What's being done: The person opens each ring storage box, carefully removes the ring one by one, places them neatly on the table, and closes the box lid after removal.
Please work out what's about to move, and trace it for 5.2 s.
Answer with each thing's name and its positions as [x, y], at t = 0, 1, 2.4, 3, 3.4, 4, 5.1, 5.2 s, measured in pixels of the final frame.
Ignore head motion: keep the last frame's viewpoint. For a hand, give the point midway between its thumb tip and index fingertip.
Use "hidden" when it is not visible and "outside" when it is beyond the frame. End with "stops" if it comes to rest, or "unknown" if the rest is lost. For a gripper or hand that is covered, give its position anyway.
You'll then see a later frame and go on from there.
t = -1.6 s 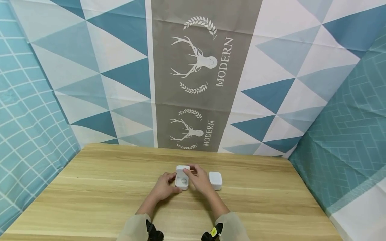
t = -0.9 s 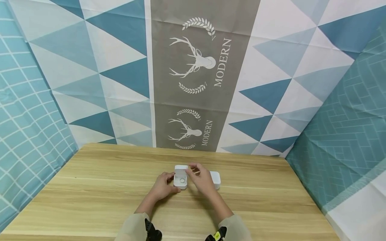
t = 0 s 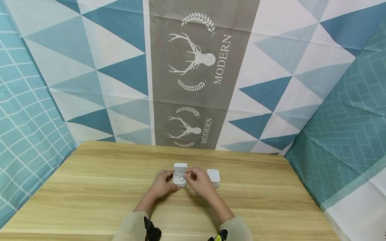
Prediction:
right hand: [180, 177] [177, 181] [176, 181] [177, 181] [177, 181] [177, 182] stops

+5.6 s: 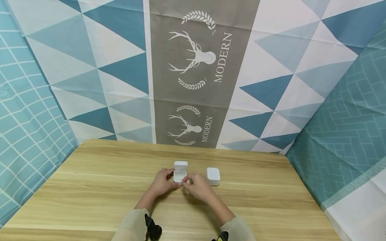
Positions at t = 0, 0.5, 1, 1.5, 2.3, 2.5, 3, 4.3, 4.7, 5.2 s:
small silver ring: [182, 183] [180, 184] [178, 187] [178, 189] [178, 190] [178, 191] [177, 194] [174, 199] stops
right hand: [178, 185] [177, 188] [175, 190] [175, 192] [175, 193] [175, 194] [173, 196] [171, 202] stops

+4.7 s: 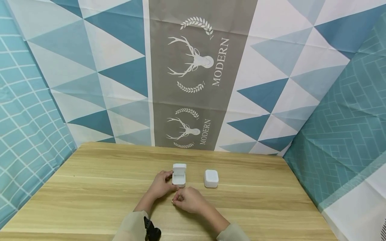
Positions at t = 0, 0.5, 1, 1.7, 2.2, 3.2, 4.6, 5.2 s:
right hand: [169, 205] [168, 206] [169, 207] [169, 207] [170, 200] [176, 184] [182, 169] [182, 166]

